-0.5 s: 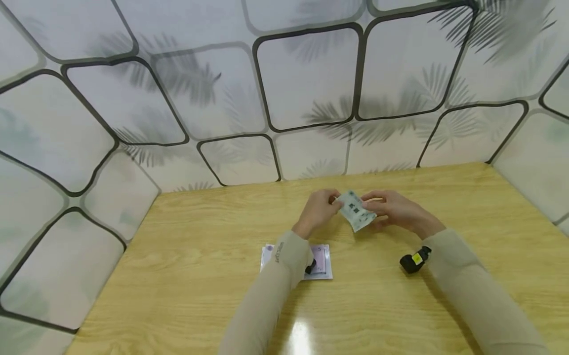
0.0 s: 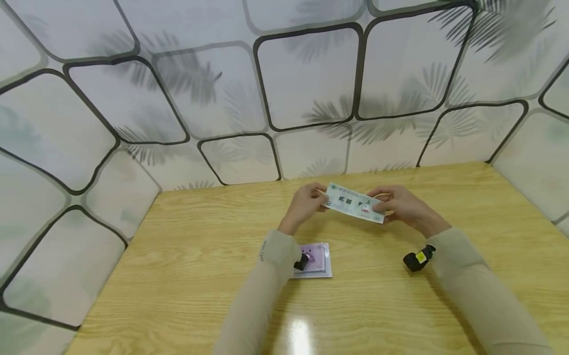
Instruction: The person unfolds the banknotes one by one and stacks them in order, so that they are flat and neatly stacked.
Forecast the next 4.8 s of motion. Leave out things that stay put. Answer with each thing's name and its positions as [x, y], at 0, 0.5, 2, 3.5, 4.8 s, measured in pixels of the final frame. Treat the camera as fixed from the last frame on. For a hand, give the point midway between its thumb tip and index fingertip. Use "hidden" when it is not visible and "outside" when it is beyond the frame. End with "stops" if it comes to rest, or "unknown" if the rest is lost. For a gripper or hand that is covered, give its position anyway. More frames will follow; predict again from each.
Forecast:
green play banknote: [355, 204] [347, 204] [325, 219] [300, 242] [297, 256]
left hand: [329, 195] [319, 200] [297, 213] [272, 234] [280, 262]
right hand: [366, 202] [363, 201] [346, 215] [323, 236] [311, 255]

